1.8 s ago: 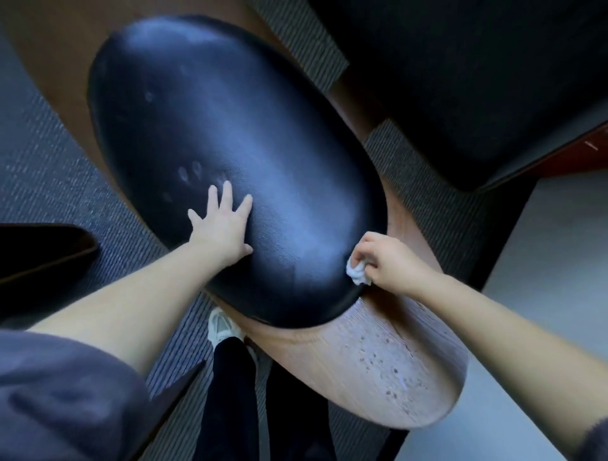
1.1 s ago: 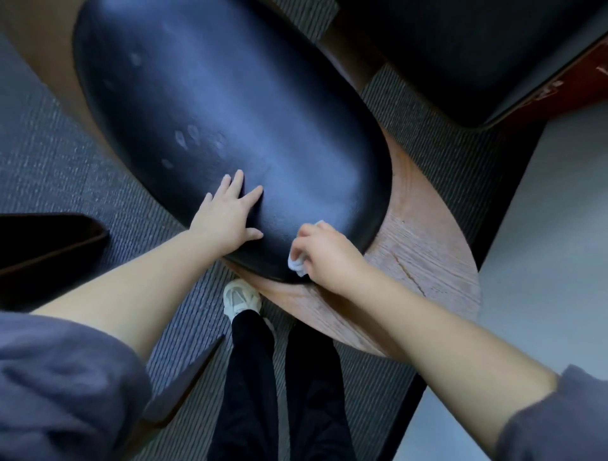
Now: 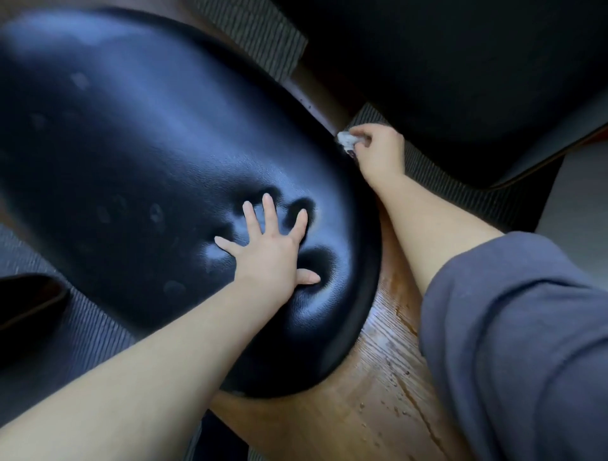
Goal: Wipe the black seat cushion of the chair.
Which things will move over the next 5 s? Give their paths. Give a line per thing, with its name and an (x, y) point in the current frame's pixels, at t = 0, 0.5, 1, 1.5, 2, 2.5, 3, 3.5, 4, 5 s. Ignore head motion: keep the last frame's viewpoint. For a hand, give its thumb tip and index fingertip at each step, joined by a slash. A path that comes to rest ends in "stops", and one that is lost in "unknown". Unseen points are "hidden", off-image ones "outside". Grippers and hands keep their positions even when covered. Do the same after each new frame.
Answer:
crumpled white wipe: (349, 142) (382, 203) (398, 233) (391, 288) (377, 338) (385, 293) (267, 413) (157, 373) (161, 382) (372, 321)
left hand: (319, 273)/(302, 205) (319, 273)/(303, 204) (312, 278)/(290, 213) (257, 306)/(240, 247) (216, 334)/(199, 267) (205, 331)/(198, 268) (180, 328)/(184, 270) (99, 291)/(114, 246) (117, 312)/(127, 256) (280, 340)/(270, 270)
right hand: (364, 144)/(353, 132) (397, 208)/(381, 207) (416, 237)/(398, 229) (403, 299)/(387, 292) (366, 376)/(348, 372) (396, 313)/(378, 294) (275, 438)/(254, 430) (168, 391)/(153, 382) (171, 415)/(150, 411) (383, 349)/(376, 329)

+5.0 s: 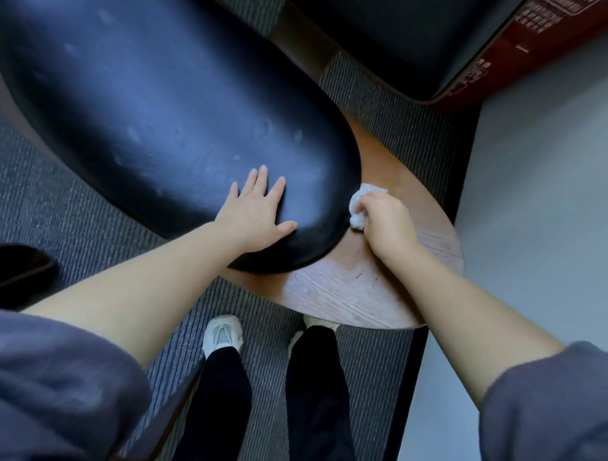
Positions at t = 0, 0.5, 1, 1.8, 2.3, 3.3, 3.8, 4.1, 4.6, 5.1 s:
crumpled white wipe: (362, 203) (367, 176) (364, 133) (428, 212) (395, 206) (296, 281) (347, 289) (405, 292) (412, 246) (401, 246)
left hand: (296, 220)/(281, 172) (321, 222)/(290, 161) (318, 224)/(287, 162) (322, 220)/(288, 163) (295, 244)/(270, 196) (215, 253)/(227, 216) (227, 255)/(231, 216) (257, 266)/(264, 225) (286, 267)/(293, 225) (316, 242)/(314, 199)
right hand: (372, 220)/(365, 211) (375, 187)/(366, 187) (368, 144)/(361, 146) (431, 224)/(419, 220) (402, 219)/(394, 209) (284, 306)/(293, 289) (338, 309)/(346, 272) (399, 329)/(399, 291) (403, 266)/(408, 243) (401, 266)/(395, 245)

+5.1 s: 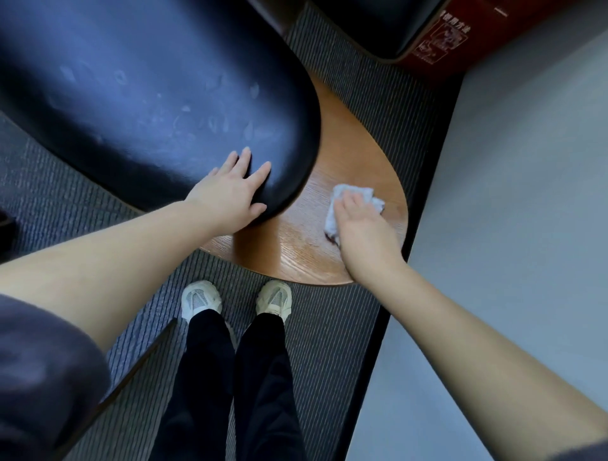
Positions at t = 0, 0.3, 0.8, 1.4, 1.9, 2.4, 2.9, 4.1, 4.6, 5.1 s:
crumpled white wipe: (351, 208) (372, 159) (381, 185) (370, 243) (331, 99) (359, 152) (382, 199) (356, 148) (373, 174) (363, 234)
left hand: (265, 201)/(266, 157) (270, 199)/(268, 152) (269, 198)/(267, 153) (270, 198)/(265, 155) (287, 168)/(255, 109) (283, 171)/(253, 109) (285, 166)/(251, 114) (267, 182)/(253, 139) (261, 213)/(247, 162) (255, 219)/(245, 166)
right hand: (349, 227)/(345, 207) (366, 174)/(366, 157) (386, 206)/(373, 194) (377, 281)/(364, 238) (336, 115)/(321, 92) (371, 163)/(348, 151) (411, 213)/(376, 197) (356, 174)/(353, 163) (374, 200)/(364, 182) (376, 264)/(353, 238)

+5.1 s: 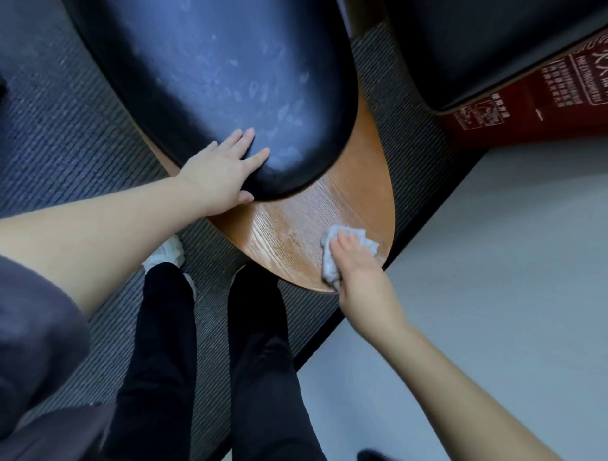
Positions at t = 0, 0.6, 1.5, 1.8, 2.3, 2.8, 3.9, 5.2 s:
crumpled white wipe: (345, 251) (311, 214) (271, 255) (337, 249) (346, 202) (229, 223) (356, 136) (304, 108)
left hand: (254, 194)/(267, 142) (191, 176)/(212, 121) (166, 157)/(180, 103) (178, 171)/(187, 116) (180, 170)/(188, 114) (124, 126)/(156, 83) (179, 141)/(193, 94) (226, 123)/(215, 75)
right hand: (345, 282)/(334, 250) (300, 239)/(300, 212) (285, 293)/(287, 252) (328, 273)/(344, 261) (314, 216)/(337, 191) (180, 241)/(229, 212) (343, 163)/(354, 132) (296, 133)/(307, 102)

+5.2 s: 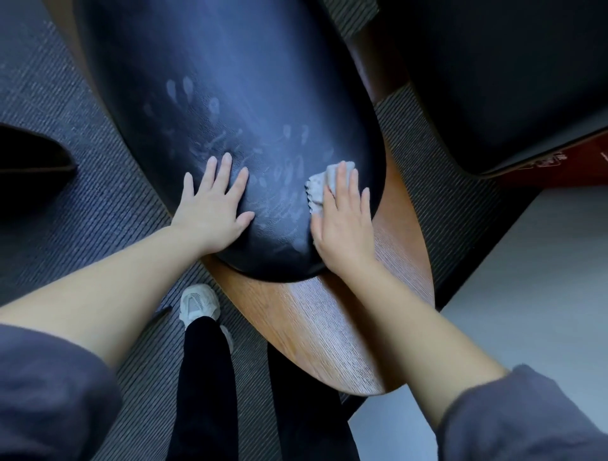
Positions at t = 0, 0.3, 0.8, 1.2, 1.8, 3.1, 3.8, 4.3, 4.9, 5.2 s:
crumpled white wipe: (329, 186) (337, 171) (281, 236) (274, 211) (294, 122) outside (262, 104) (254, 246) (380, 133) (437, 94)
left hand: (252, 208)/(241, 164) (251, 209)/(240, 165) (244, 205)/(239, 163) (237, 186)/(232, 141) (182, 126)/(168, 67) (161, 81)/(122, 30) (170, 93)/(131, 40) (219, 184)/(219, 143) (375, 77)/(382, 40) (416, 65)/(421, 56)
right hand: (321, 211)/(331, 178) (335, 188)/(333, 158) (289, 258)/(265, 228) (291, 232)/(261, 204) (296, 141)/(296, 107) (232, 9)/outside (280, 133)/(255, 94) (271, 263)/(239, 244) (390, 129)/(388, 98) (455, 81)/(450, 54)

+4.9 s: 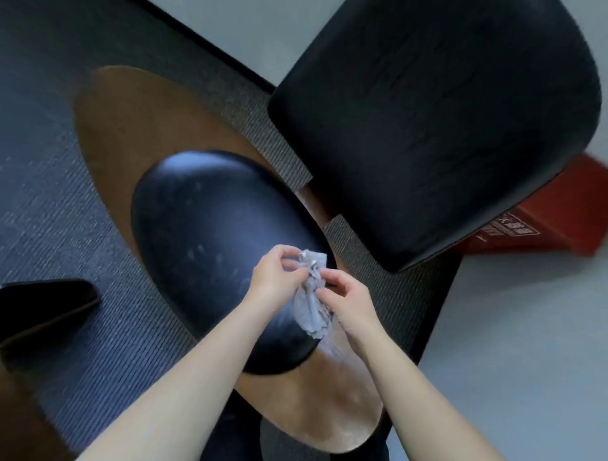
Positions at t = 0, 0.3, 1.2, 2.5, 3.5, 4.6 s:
crumpled white wipe: (312, 295) (342, 255) (307, 191) (314, 202) (306, 194) (302, 191)
left hand: (305, 270)/(304, 256) (329, 242)/(331, 237) (281, 221)/(269, 194) (273, 224)/(260, 198) stops
right hand: (317, 291)/(314, 274) (348, 251)/(345, 235) (313, 214)/(305, 198) (305, 213)/(321, 202) (296, 200)/(301, 193) (296, 198)/(297, 192)

